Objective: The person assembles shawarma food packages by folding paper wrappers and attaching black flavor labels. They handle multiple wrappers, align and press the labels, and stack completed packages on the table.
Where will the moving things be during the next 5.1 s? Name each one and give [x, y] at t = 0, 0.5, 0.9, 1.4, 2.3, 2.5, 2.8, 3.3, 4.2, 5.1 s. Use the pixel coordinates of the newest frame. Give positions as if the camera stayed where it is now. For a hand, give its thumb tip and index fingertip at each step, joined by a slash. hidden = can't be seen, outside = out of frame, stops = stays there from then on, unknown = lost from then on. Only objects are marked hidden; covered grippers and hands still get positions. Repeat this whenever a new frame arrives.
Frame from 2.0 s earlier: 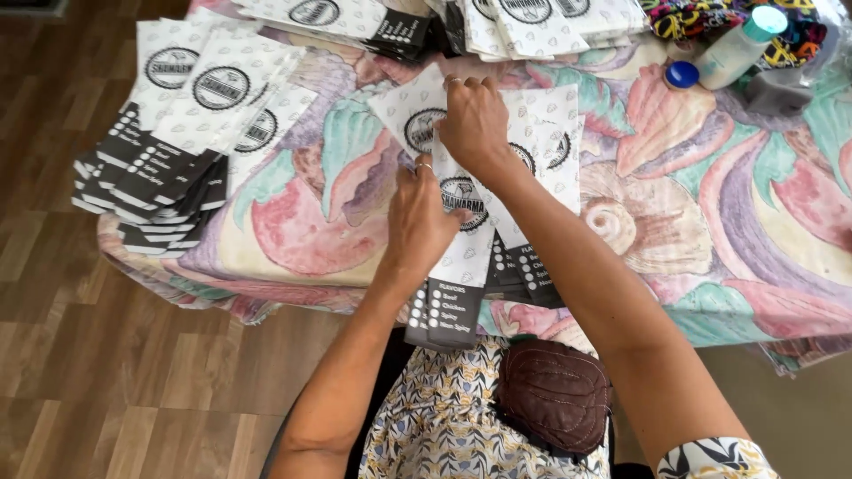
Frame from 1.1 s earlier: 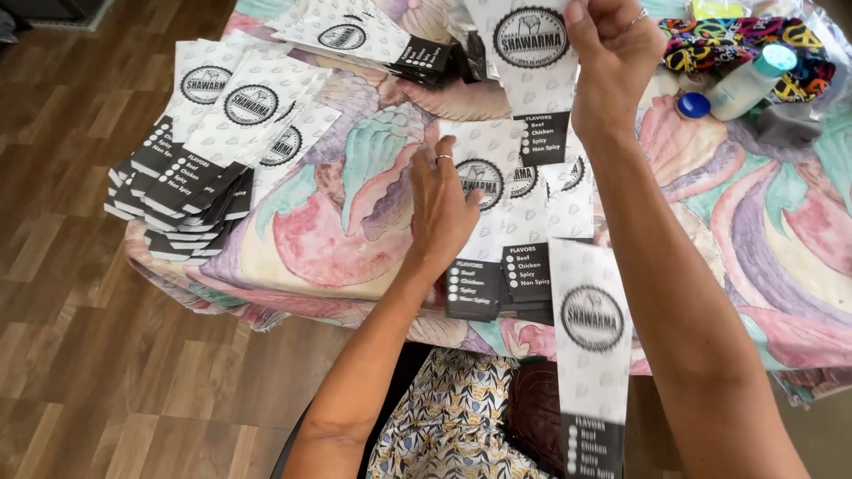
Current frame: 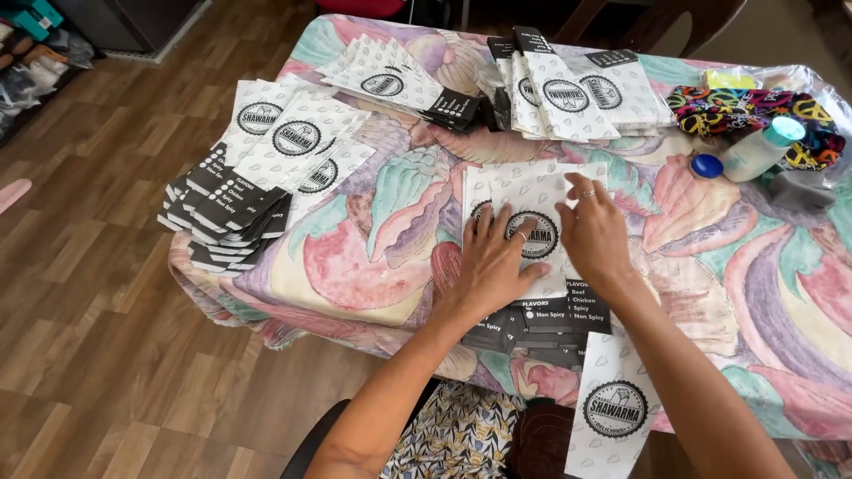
stack of shawarma wrappers: [530, 263] [530, 263] [530, 263] [530, 263] [548, 251] [549, 250] [549, 232] [538, 241] [568, 258] [593, 277]
white and black shawarma wrapper: [535, 246] [530, 236] [534, 225] [537, 214] hidden hidden hidden hidden hidden hidden
white and black shawarma wrapper: [612, 419] [607, 415] [636, 417] [651, 256] [552, 241] [554, 244] hidden hidden hidden hidden
left hand: [550, 267]/[533, 223] [538, 254]/[529, 213] [551, 299]/[499, 222] [527, 274]/[512, 226] [552, 266]/[515, 234] [546, 271]/[515, 240] [542, 279]/[513, 247] [530, 263]/[476, 233] [478, 261]/[436, 219] [538, 283]/[515, 216]
right hand: [563, 203]/[566, 177] [765, 364]/[772, 354] [633, 448]/[640, 429] [655, 264]/[714, 231] [555, 252]/[583, 242] [550, 262]/[571, 241] [579, 240]/[568, 211] [600, 257]/[608, 252] [645, 300]/[683, 281] [730, 311]/[756, 313]

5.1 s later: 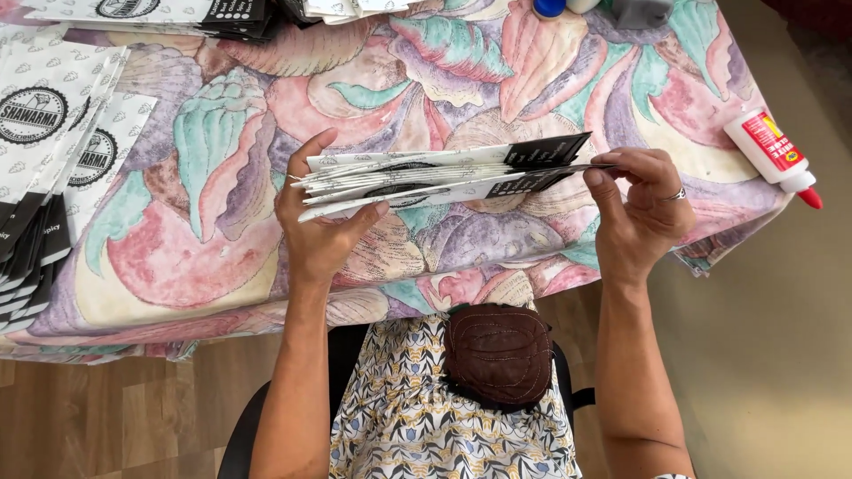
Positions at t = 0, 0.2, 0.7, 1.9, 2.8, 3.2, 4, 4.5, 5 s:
stack of shawarma wrappers: [446, 176] [450, 176] [442, 179] [440, 183] [443, 184] [438, 183] [437, 194] [437, 195] [439, 208]
left hand: [391, 203]/[332, 134] [389, 208]/[329, 136] [396, 214]/[332, 139] [388, 213]/[322, 140] [387, 215]/[321, 143] [390, 214]/[324, 142] [385, 219]/[321, 145] [384, 219]/[322, 149] [392, 222]/[319, 144]
right hand: [584, 165]/[607, 159] [561, 195]/[602, 162] [577, 182]/[579, 173] [542, 206]/[551, 174] [545, 198]/[552, 200] [526, 213]/[560, 168] [578, 187]/[584, 180] [585, 157]/[604, 131] [574, 178]/[577, 172]

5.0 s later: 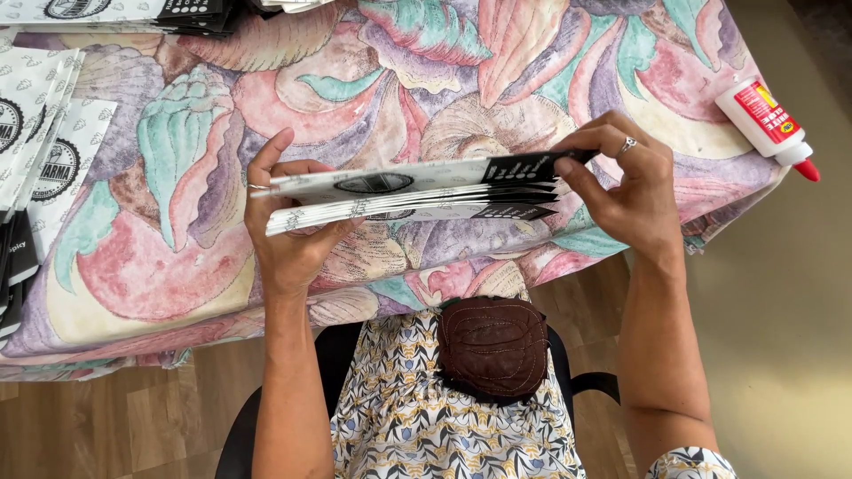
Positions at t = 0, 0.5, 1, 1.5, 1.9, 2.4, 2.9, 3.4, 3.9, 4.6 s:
stack of shawarma wrappers: [417, 194] [418, 181] [421, 174] [422, 180] [423, 185] [419, 190] stops
left hand: [369, 212]/[286, 134] [365, 212]/[295, 133] [368, 209]/[300, 140] [365, 215]/[296, 142] [367, 218]/[300, 134] stops
right hand: [556, 156]/[559, 149] [556, 144]/[572, 111] [537, 132]/[565, 116] [586, 127]/[582, 116] [565, 138]/[585, 120] [564, 143]/[565, 141] [571, 137]/[556, 124] [549, 151]/[550, 147] [569, 154]/[569, 144] [554, 162]/[559, 162]

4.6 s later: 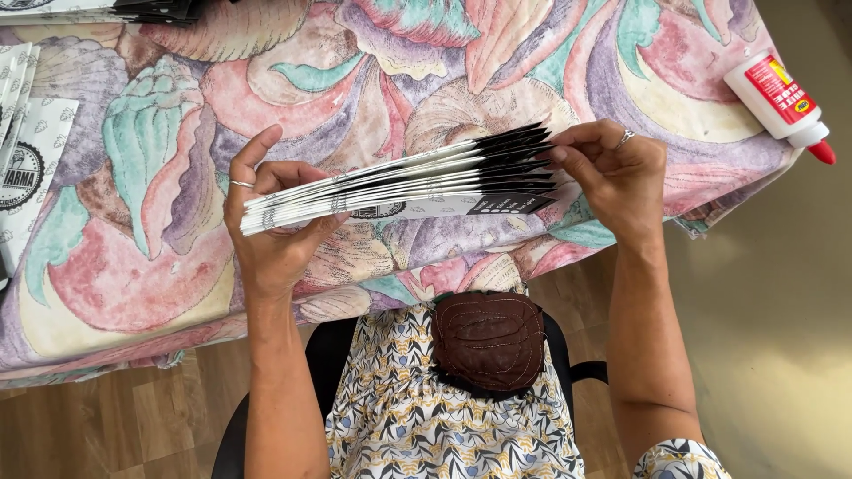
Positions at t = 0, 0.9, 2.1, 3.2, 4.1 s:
stack of shawarma wrappers: [402, 184] [407, 201] [484, 391] [445, 407] [386, 391]
left hand: [347, 207]/[278, 132] [347, 218]/[299, 155] [579, 471]/[544, 354] [478, 320]/[476, 321] [413, 286]/[425, 289]
right hand: [552, 150]/[557, 151] [514, 200]/[552, 108] [564, 380]/[594, 323] [513, 347]/[518, 329] [477, 306]/[455, 309]

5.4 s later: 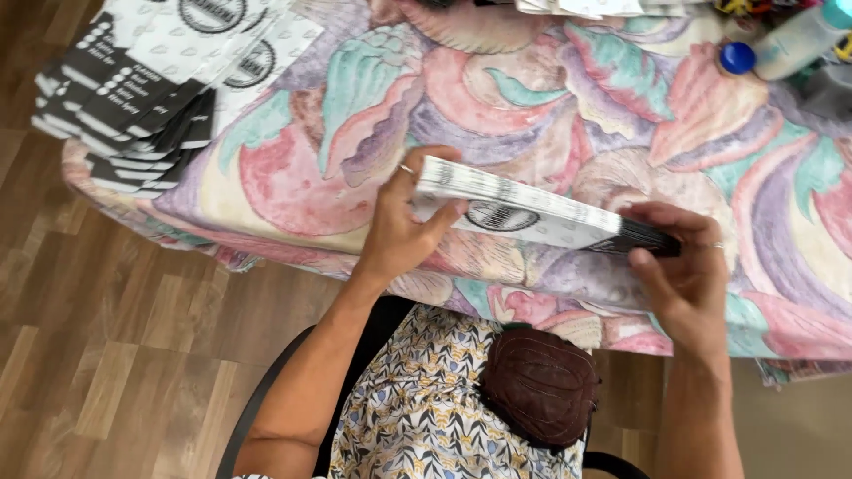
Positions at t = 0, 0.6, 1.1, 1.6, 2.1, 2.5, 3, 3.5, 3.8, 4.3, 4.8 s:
stack of shawarma wrappers: [539, 213] outside outside hidden hidden hidden hidden hidden hidden hidden hidden
white and black shawarma wrapper: [189, 29] [189, 29] [200, 27] [349, 83] [590, 147] [686, 163] [711, 175] [711, 179] [714, 180] [812, 188] [819, 186]
white and black shawarma wrapper: hidden hidden hidden hidden [557, 150] [611, 132] [623, 141] [623, 141] [623, 141] [639, 163] [688, 174]
white and black shawarma wrapper: hidden hidden hidden hidden [525, 138] [546, 130] [554, 135] stops
white and black shawarma wrapper: hidden hidden hidden [280, 92] [472, 129] [483, 130] stops
left hand: [467, 206]/[459, 166] [131, 49]/[108, 14] [187, 59]/[153, 14] [362, 129]/[310, 92] [514, 205]/[524, 160] [549, 199]/[577, 171] [653, 306]/[651, 294] [660, 288]/[663, 286] [649, 288]/[664, 287] [644, 297]/[691, 260] [643, 310]/[649, 296]
right hand: [632, 254]/[651, 221] outside outside [394, 72]/[390, 67] [590, 205]/[591, 167] [698, 244]/[698, 240] [690, 300]/[696, 296] [690, 296]/[707, 299] [705, 292]/[698, 283] [786, 289]/[780, 278] [680, 302]/[687, 294]

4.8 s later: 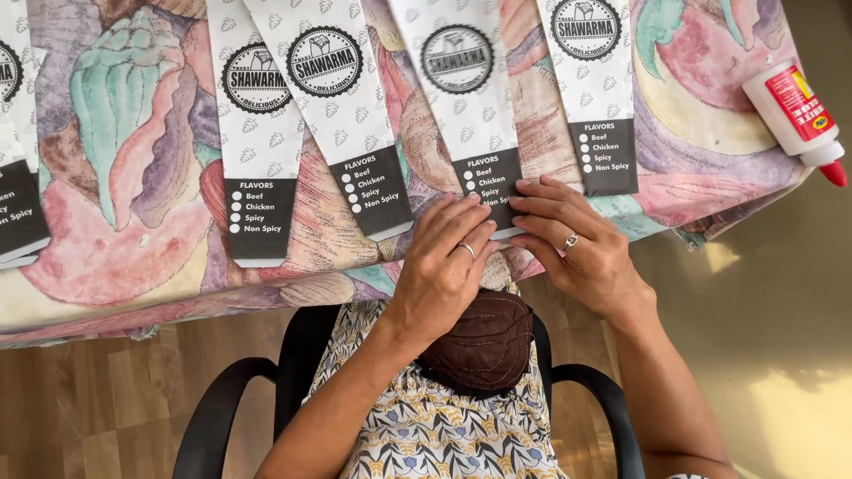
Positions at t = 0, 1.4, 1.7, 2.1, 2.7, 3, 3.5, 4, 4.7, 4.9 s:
white and black shawarma wrapper: [591, 59] [642, 60] [677, 59] stops
white and black shawarma wrapper: [467, 90] [566, 67] [606, 63] stops
white and black shawarma wrapper: [338, 93] [338, 93] [338, 93] [338, 93] [326, 84] [369, 93] [409, 91] [402, 93] [544, 79] [549, 82]
white and black shawarma wrapper: [260, 114] [260, 114] [260, 114] [260, 114] [260, 114] [260, 114] [260, 114] [260, 114] [274, 107] [367, 101]
left hand: [495, 247]/[495, 231] [568, 203]/[590, 169] [613, 196]/[631, 161] [617, 199]/[634, 157] [378, 234]/[371, 209] [420, 258]/[416, 231] [428, 242]/[427, 234] [407, 229]/[415, 226] [279, 245]/[303, 198] [398, 219]/[406, 185]
right hand: [507, 234]/[510, 224] [675, 174]/[665, 164] [710, 173]/[704, 162] [698, 164]/[703, 156] [598, 186]/[603, 186] [441, 245]/[434, 223] [445, 232]/[447, 231] [447, 220]/[451, 220] [555, 211]/[550, 206] [574, 210]/[568, 202]

